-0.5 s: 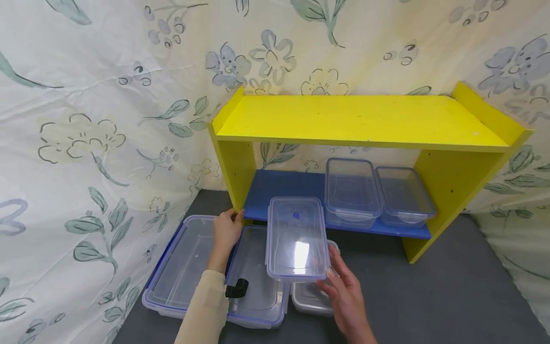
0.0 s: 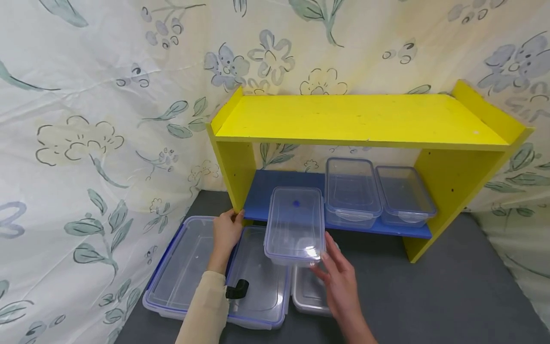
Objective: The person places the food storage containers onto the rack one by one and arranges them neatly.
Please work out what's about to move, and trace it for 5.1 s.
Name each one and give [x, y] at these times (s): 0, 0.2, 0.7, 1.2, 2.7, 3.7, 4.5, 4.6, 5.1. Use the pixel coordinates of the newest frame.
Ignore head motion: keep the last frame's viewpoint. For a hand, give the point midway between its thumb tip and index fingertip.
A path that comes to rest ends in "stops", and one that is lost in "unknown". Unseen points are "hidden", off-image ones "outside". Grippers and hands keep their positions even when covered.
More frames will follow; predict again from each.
clear container with blue-rimmed lid and blue vent: [295, 226] [295, 220] [295, 213] [296, 205] [296, 194] [299, 187] stops
right hand: [327, 244] [325, 237] [317, 232] [319, 224] [296, 224] [301, 214] [308, 220] [310, 224] [330, 246]

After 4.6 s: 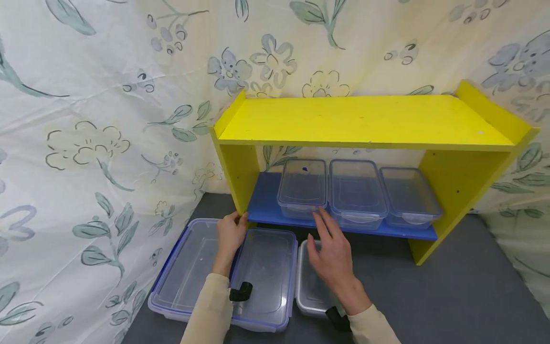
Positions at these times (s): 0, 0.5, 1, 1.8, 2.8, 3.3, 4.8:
clear container with white-rimmed lid: [321, 279] [321, 279] [321, 279] [320, 279] [321, 282] [324, 283] [346, 275]
right hand: [313, 225] [333, 248] [346, 263] [346, 288] [347, 298] [352, 297] [382, 294]

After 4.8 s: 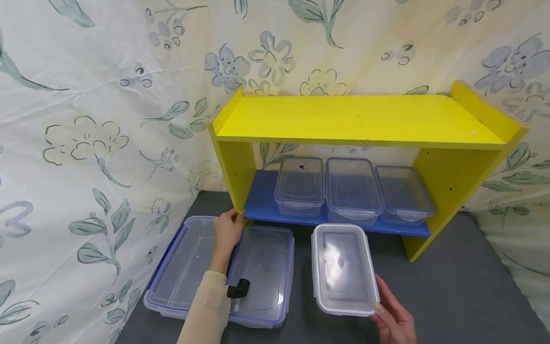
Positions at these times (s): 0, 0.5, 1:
clear container with white-rimmed lid: [344, 270] [359, 268] [386, 259]
right hand: [377, 289] [397, 290] [426, 288]

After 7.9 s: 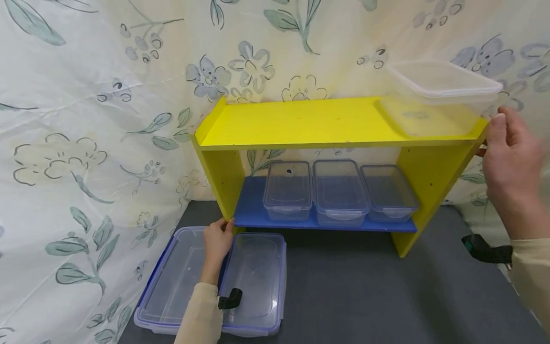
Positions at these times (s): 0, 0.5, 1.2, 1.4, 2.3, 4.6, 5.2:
left hand: [235, 222] [235, 222] [235, 222] [235, 221] [215, 231] unknown

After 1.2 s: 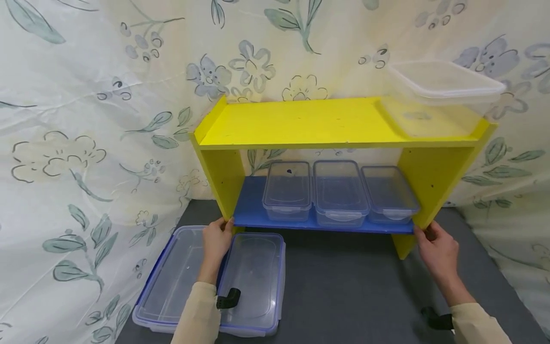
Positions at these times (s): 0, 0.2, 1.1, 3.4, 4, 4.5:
left hand: [234, 222] [235, 221] [214, 231] unknown

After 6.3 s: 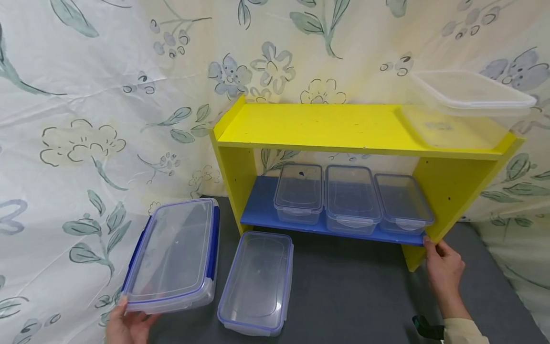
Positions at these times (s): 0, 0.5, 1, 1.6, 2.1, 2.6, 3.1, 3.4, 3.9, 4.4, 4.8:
large clear container with dark blue clips: [173, 255] [163, 248] [155, 239] [148, 232] [156, 217] [166, 207] [195, 195] [209, 188] [227, 171] [243, 162] [253, 152]
left hand: [130, 290] [116, 282] [104, 280] [103, 280] [95, 268] [103, 256] [131, 241] [146, 232] [169, 214] [182, 206] [190, 190]

